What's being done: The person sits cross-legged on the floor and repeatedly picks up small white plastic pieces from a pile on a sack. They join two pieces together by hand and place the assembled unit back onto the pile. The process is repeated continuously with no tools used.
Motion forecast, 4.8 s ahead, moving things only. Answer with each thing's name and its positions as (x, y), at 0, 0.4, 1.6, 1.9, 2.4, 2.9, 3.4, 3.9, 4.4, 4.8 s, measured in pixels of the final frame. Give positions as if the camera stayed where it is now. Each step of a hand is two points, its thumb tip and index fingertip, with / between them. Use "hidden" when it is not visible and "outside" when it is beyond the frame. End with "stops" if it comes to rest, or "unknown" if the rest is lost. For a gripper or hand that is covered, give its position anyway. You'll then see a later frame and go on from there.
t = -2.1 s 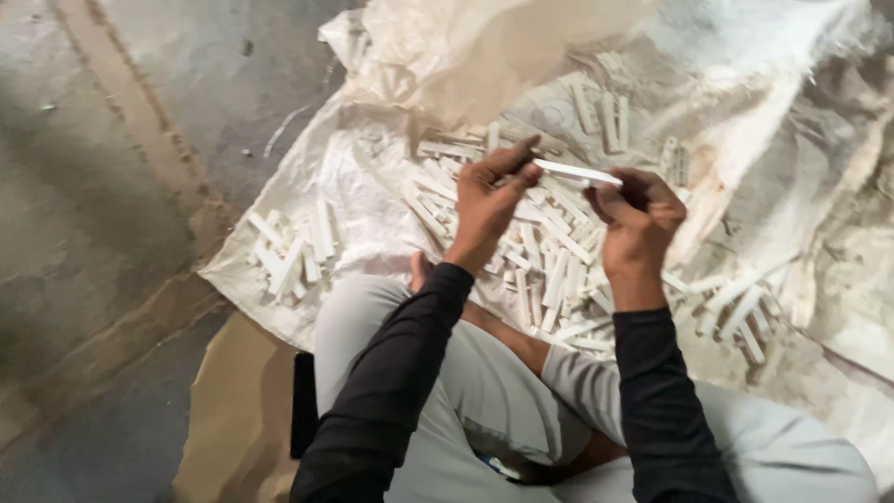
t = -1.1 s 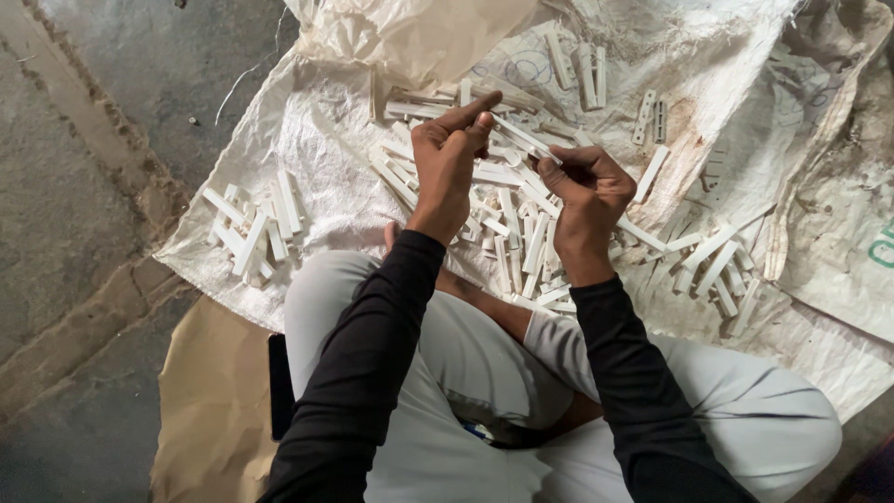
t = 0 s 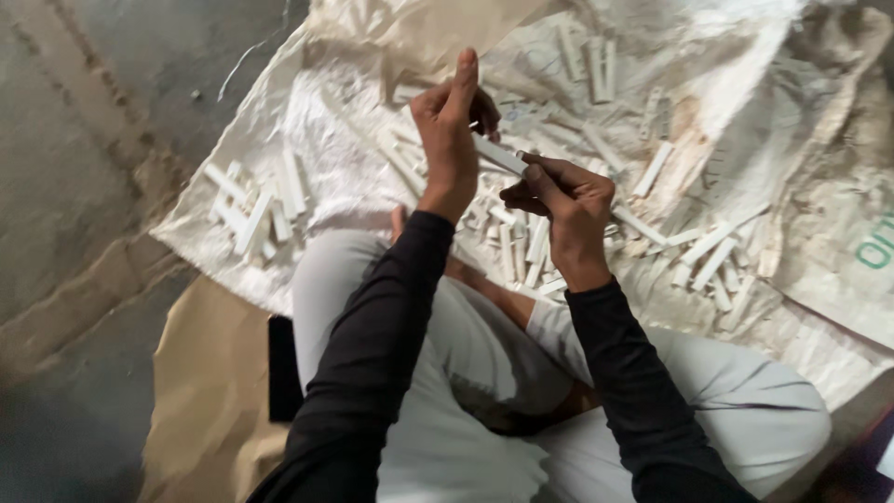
white plastic assembled strip: (500, 155) (492, 165) (525, 197) (555, 191) (504, 271) (511, 262) hidden hidden hidden hidden
left hand: (461, 57)/(488, 109) (463, 48)/(474, 113) (529, 96)/(516, 138) (527, 92)/(534, 135) (522, 135)/(507, 140) (523, 182)/(505, 186) (520, 191)/(502, 157) (493, 212)/(469, 155) (481, 237)/(467, 158) (489, 242)/(472, 167)
right hand: (533, 166)/(524, 158) (512, 196)/(510, 185) (526, 188)/(520, 229) (562, 174)/(532, 190) (504, 278)/(495, 264) (512, 256)/(515, 265) (506, 254)/(520, 247) (519, 259)/(531, 250) (522, 244)/(526, 234) (519, 245)/(525, 232)

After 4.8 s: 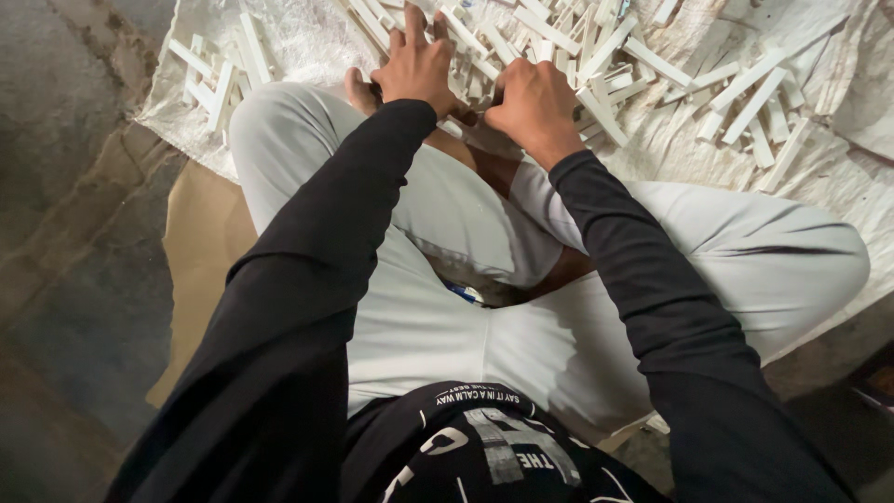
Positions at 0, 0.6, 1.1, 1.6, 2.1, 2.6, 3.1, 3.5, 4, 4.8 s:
white plastic assembled strip: hidden hidden hidden (451, 54) (220, 93) (192, 69) (180, 59) (193, 61) stops
white plastic cover strip: hidden hidden hidden hidden hidden hidden hidden (545, 13) outside outside
left hand: (468, 113)/(439, 18) (462, 99)/(447, 21) (458, 83)/(447, 6) (466, 65)/(462, 71) (185, 5)/(203, 42) (205, 64)/(198, 70) (173, 47)/(164, 41) outside (515, 2)/outside outside
right hand: (496, 109)/(504, 94) (495, 107)/(506, 89) (487, 99)/(499, 88) (456, 53)/(453, 40) (532, 33)/(533, 5) (493, 78)/(495, 37) (515, 66)/(521, 41) (540, 17)/(552, 1) outside (533, 22)/(543, 6)

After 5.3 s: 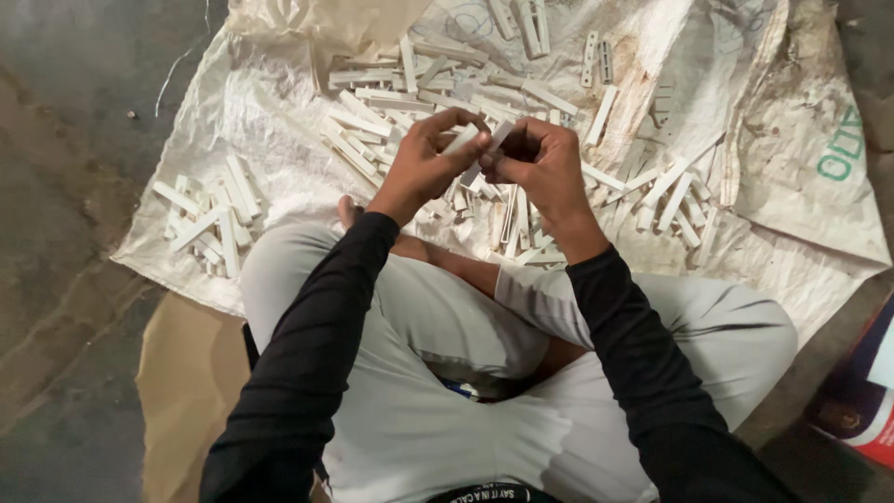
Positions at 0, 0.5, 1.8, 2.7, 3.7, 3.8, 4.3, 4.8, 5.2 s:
white plastic cover strip: (460, 141) (461, 148) (477, 138) (470, 152) (470, 158) stops
white plastic base strip: (489, 149) (490, 138) (514, 113) (530, 119) (482, 153) (475, 157) (483, 149) (510, 132) (473, 163)
left hand: (482, 137)/(480, 130) (489, 144)/(480, 126) (486, 155)/(488, 122) (475, 139)/(486, 118) (456, 107)/(487, 126) (455, 107)/(487, 124) (445, 101)/(483, 123) (450, 104)/(486, 126) (451, 112)/(483, 128)
right hand: (489, 155)/(494, 151) (482, 154)/(494, 157) (541, 108)/(539, 107) (561, 106)/(565, 102) (509, 133)/(512, 128) (501, 139)/(502, 132) (517, 126)/(521, 124) (540, 116)/(545, 114) (499, 140)/(502, 136)

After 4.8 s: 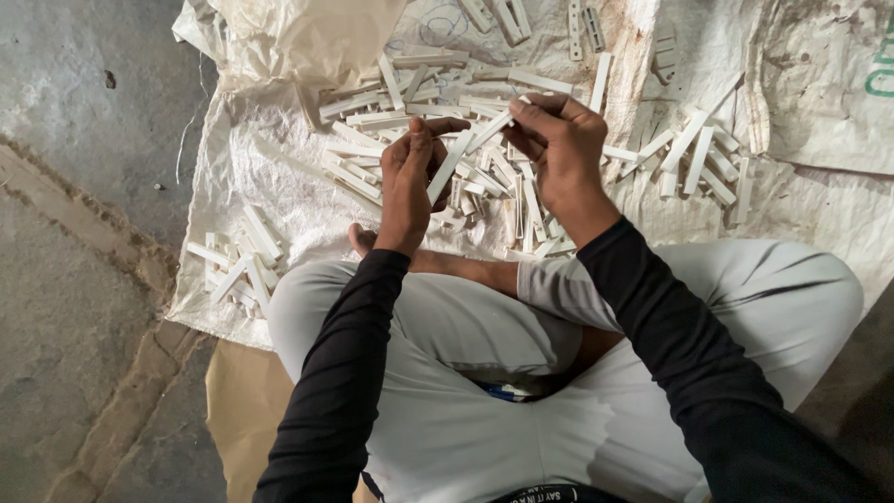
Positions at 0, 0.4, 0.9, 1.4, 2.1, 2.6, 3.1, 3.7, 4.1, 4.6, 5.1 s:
white plastic cover strip: (448, 166) (449, 167) (446, 171) (455, 172) (493, 110) (469, 117) (451, 131) (445, 139) (262, 176) (214, 311) (221, 281)
white plastic base strip: (493, 129) (461, 167) (455, 178) (462, 179) (497, 116) (469, 124) (451, 137) (447, 142) (263, 180) (216, 313) (222, 284)
white plastic base strip: hidden hidden hidden hidden hidden hidden hidden hidden hidden (425, 206) (441, 194)
left hand: (416, 117)/(465, 129) (421, 124)/(464, 130) (424, 126)/(461, 134) (450, 135)/(472, 129) (461, 148)/(458, 128) (427, 129)/(430, 105) (410, 127)/(420, 111) (426, 134)/(421, 107) (254, 172)/(246, 148) (203, 297)/(182, 283) (223, 293)/(210, 291)
right hand: (520, 106)/(527, 102) (482, 139)/(485, 134) (470, 151)/(477, 150) (474, 149)/(465, 134) (524, 101)/(524, 94) (500, 122)/(504, 114) (480, 145)/(485, 140) (465, 162)/(460, 151) (449, 176)/(446, 158) (441, 231)/(431, 196) (449, 204)/(455, 196)

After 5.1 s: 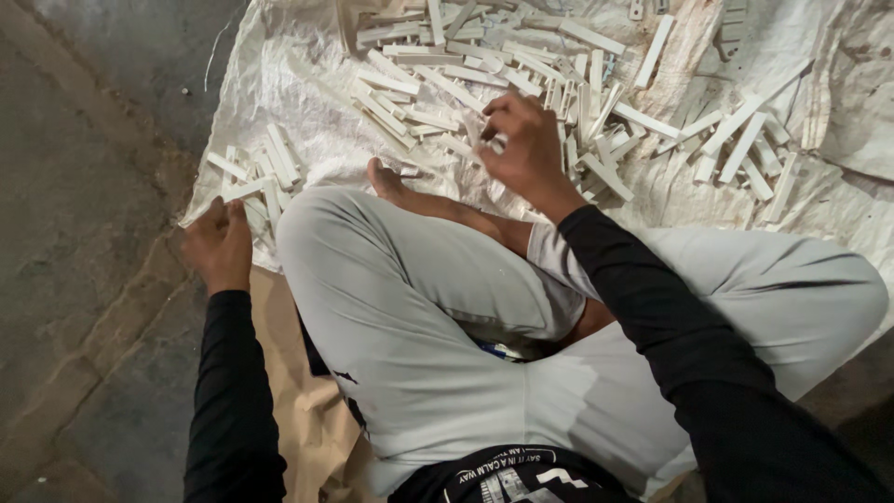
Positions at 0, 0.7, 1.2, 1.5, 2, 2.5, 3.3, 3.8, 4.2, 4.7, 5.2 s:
white plastic cover strip: (237, 193) (253, 185) (266, 178) stops
white plastic base strip: (237, 196) (253, 188) (266, 180) stops
white plastic base strip: (476, 137) (602, 27) (607, 32) (610, 34) (618, 28) (627, 2) (616, 5) stops
white plastic cover strip: hidden hidden hidden hidden (567, 128) (515, 64) (524, 71) (536, 79) (534, 71) (532, 76) (536, 66)
left hand: (237, 205)/(224, 202) (315, 107)/(314, 80) (567, 145)/(555, 125) (567, 157)/(559, 126) (573, 135)/(569, 113) (523, 21)/(544, 2) (520, 38)/(546, 18) (540, 38)/(566, 20) (549, 34)/(559, 13) (538, 46)/(548, 20) (546, 40)/(550, 13)
right hand: (482, 149)/(490, 141) (607, 33)/outside unknown

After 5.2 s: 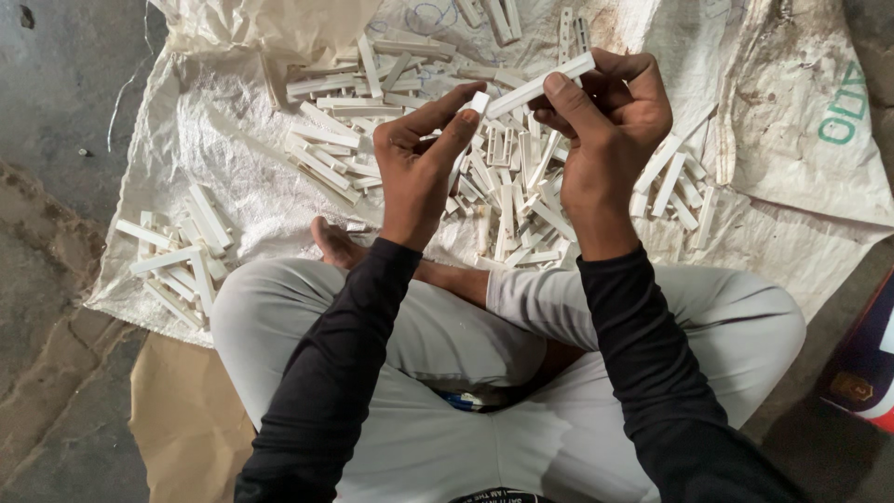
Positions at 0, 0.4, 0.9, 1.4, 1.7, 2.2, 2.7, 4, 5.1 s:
white plastic base strip: (541, 84) (542, 84) (523, 96) (483, 127) (473, 135) (479, 139) (500, 130) (284, 92) hidden
white plastic cover strip: (464, 137) (466, 136) (471, 145) (462, 143) (457, 143) (471, 144) (494, 130) (279, 89) hidden
left hand: (472, 114)/(473, 84) (471, 116)/(474, 88) (467, 127)/(476, 96) (453, 107)/(473, 114) (444, 104)/(468, 115) (468, 118)/(476, 90) (492, 142)/(497, 91) (294, 116)/(301, 106) (169, 228)/(112, 191)
right hand: (563, 78)/(591, 65) (565, 77)/(595, 62) (534, 91)/(555, 75) (493, 124)/(503, 101) (477, 135)/(488, 112) (500, 116)/(493, 100) (504, 119)/(506, 114) (497, 139)/(502, 131) (488, 184)/(485, 167)

